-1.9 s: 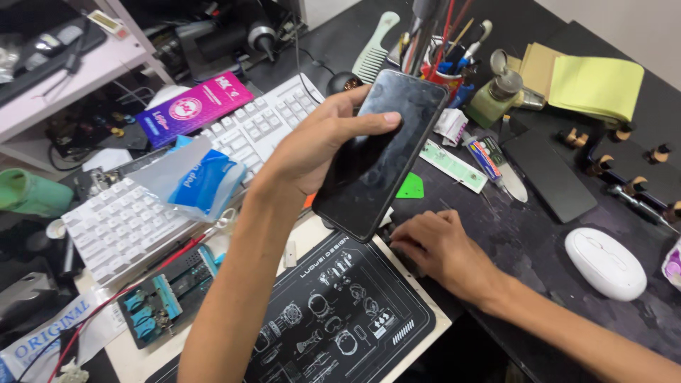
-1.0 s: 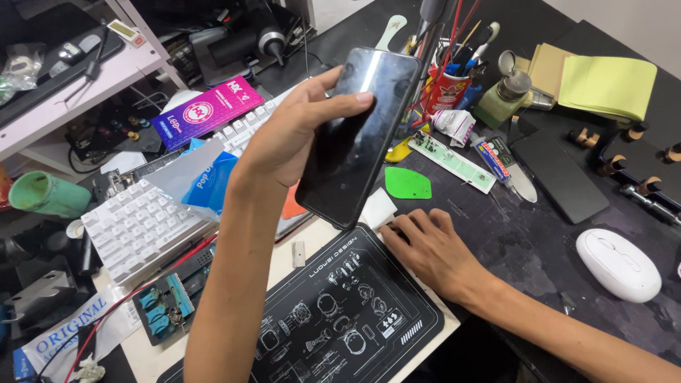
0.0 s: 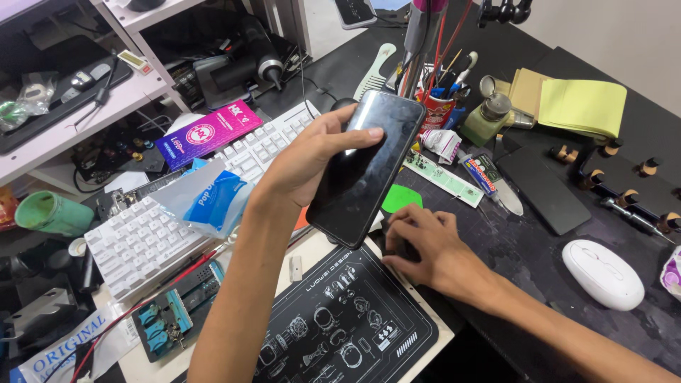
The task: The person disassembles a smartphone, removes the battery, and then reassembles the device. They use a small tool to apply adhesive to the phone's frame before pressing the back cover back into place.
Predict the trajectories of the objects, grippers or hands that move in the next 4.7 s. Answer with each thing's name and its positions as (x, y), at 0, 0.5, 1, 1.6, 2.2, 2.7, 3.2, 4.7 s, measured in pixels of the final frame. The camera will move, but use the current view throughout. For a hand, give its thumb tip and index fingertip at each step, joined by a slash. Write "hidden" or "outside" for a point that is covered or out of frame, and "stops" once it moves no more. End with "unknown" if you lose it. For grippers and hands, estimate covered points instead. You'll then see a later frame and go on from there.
black smartphone: (366, 168) (391, 175) (389, 182) (434, 226) (440, 231) (435, 232) (423, 222) (437, 239)
white computer mouse: (602, 274) (602, 274) (602, 274) (598, 270) (612, 275) (615, 276) (668, 276) (668, 276)
white and purple glue tube: (442, 144) (442, 144) (442, 144) (442, 144) (442, 144) (442, 144) (442, 144) (457, 175)
left hand: (380, 133)/(391, 116) (391, 141)/(402, 122) (397, 148)/(408, 125) (450, 200)/(456, 192) (453, 206)/(452, 188) (452, 203)/(455, 194) (437, 202)/(433, 180) (454, 177)/(459, 174)
right hand: (388, 265)/(393, 247) (401, 257)/(404, 244) (434, 230)/(427, 215) (567, 281)/(588, 260) (577, 281)/(592, 259) (580, 279)/(600, 256) (503, 210)/(513, 198) (488, 179)/(456, 196)

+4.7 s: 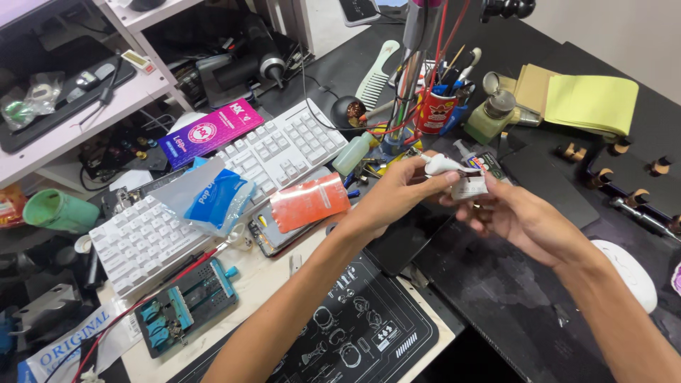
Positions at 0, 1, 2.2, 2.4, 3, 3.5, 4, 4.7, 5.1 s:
white and purple glue tube: (458, 176) (444, 192) (479, 210) (475, 208) (473, 224) (481, 226) (472, 212) (467, 211) (476, 218)
small dark glue cap: hidden hidden (524, 182) hidden hidden hidden hidden (529, 191) (525, 201)
left hand: (455, 178)/(461, 175) (454, 201)/(458, 199) (480, 231)/(481, 215) (478, 230)/(483, 207) (477, 240)/(477, 230) (492, 233)/(495, 237) (476, 226)/(485, 217) (476, 222)/(481, 215) (482, 234)/(488, 220)
right hand: (491, 180)/(459, 197) (504, 211)/(499, 193) (533, 193)/(527, 174) (516, 206)/(515, 186) (516, 209)/(515, 196) (553, 176)/(557, 176) (540, 195)/(540, 187) (538, 194)/(536, 179) (540, 197)/(542, 189)

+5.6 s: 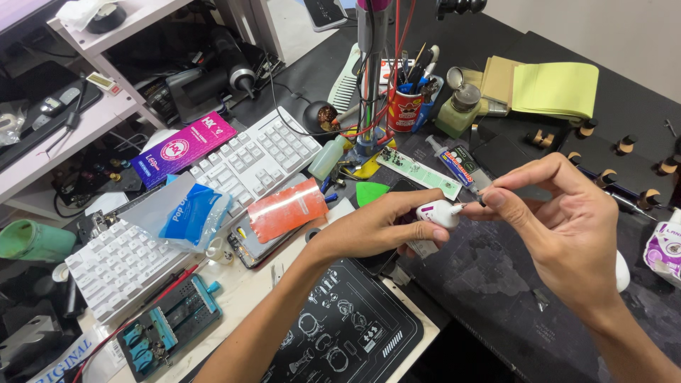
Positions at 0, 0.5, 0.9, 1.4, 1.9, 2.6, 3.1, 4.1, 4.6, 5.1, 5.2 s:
white and purple glue tube: (434, 218) (435, 219) (434, 219) (434, 219) (432, 219) (419, 219) (424, 214) (432, 187) (420, 143) (389, 136) (395, 142)
small dark glue cap: (481, 199) (482, 201) (481, 202) (481, 202) (465, 199) (438, 214) (439, 208) hidden hidden hidden hidden
left hand: (440, 233)/(453, 198) (441, 235)/(454, 202) (441, 236)/(455, 209) (440, 236)/(453, 203) (438, 236)/(451, 202) (425, 238)/(424, 220) (421, 228)/(425, 207) (421, 216)/(409, 165) (362, 168)/(350, 146) (370, 175)/(356, 152) (369, 176)/(358, 155)
right hand: (495, 196)/(499, 186) (496, 197)/(499, 188) (495, 199)/(499, 189) (496, 197)/(499, 190) (484, 208)/(484, 192) (440, 217)/(448, 214) (444, 208)/(457, 236) (460, 187)/(459, 213) (444, 156)/(431, 172) (403, 150)/(403, 161) (414, 161)/(412, 156)

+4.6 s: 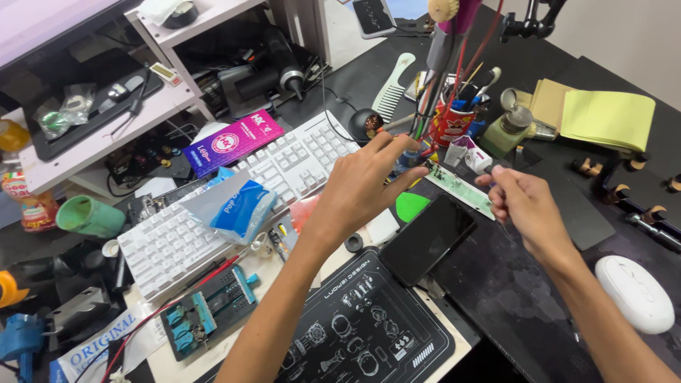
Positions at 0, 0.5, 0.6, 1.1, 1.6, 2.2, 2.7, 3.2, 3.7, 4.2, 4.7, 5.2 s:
black smartphone: (428, 239) (428, 239) (428, 239) (428, 239) (428, 239) (428, 239) (428, 239) (428, 239) (442, 204) (451, 220) (430, 227) (425, 229)
white and purple glue tube: (469, 155) (434, 145) (447, 148) stops
left hand: (425, 176)/(413, 152) (432, 184)/(419, 159) (432, 184)/(421, 162) (443, 190)/(433, 162) (438, 197)/(432, 174) (432, 191)/(423, 175) (425, 185)/(421, 167) (435, 144)/(422, 126) (438, 211)/(427, 170) (446, 239)/(436, 194) (443, 215)/(425, 186) (425, 210)/(415, 186)
right hand: (498, 170)/(480, 185) (454, 161)/(451, 172) (467, 173)/(462, 168) (471, 216)/(473, 209) (493, 197)/(496, 204) (498, 232)/(505, 221) (482, 240)/(485, 236) (470, 186)/(480, 184) (479, 189)/(475, 183) (489, 222)/(493, 218) (483, 218)/(483, 214) (474, 214)/(465, 215)

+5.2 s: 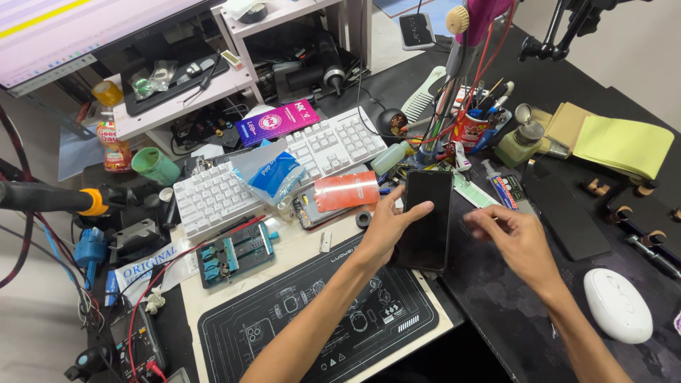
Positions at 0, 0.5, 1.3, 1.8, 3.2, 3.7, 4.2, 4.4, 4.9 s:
black smartphone: (426, 220) (430, 225) (425, 224) (416, 229) (423, 238) stops
left hand: (430, 206)/(426, 186) (419, 202)/(429, 197) (414, 208)/(420, 197) (410, 199)/(428, 191) (419, 207)/(433, 201) stops
right hand: (474, 217)/(468, 218) (473, 218)/(470, 219) (483, 220)/(478, 218) (526, 221)/(528, 213) (523, 221)/(526, 210) (522, 225)/(527, 211) (521, 222)/(525, 208) (522, 224)/(524, 208) (527, 225)/(529, 202)

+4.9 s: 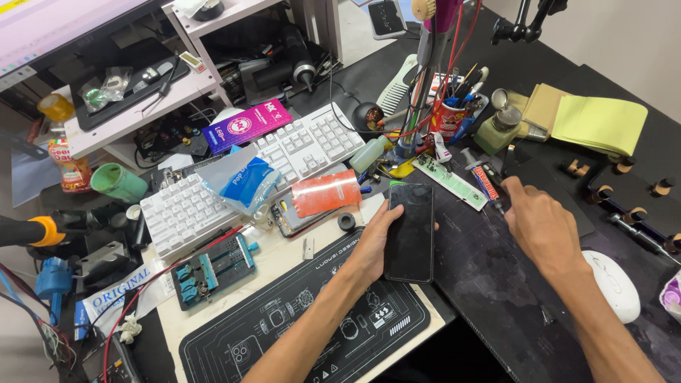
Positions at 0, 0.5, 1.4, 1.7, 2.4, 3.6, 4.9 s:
black smartphone: (410, 232) (408, 232) (320, 238) (282, 253) (305, 270) (313, 285) (338, 213)
flat metal pry blade with black label: (504, 181) (509, 170) hidden hidden (411, 220) (433, 216) (433, 216)
left hand: (401, 206)/(416, 197) (400, 205)/(414, 195) (315, 219)/(332, 217) (271, 234)/(295, 236) (302, 252)/(322, 236) (309, 273)/(334, 237) (287, 239)/(308, 219)
right hand: (510, 213)/(511, 189) (524, 196)/(522, 181) (439, 235)/(434, 227) (417, 238)/(427, 245) (423, 228)/(421, 227) (343, 262)/(348, 262) (372, 238)/(377, 223)

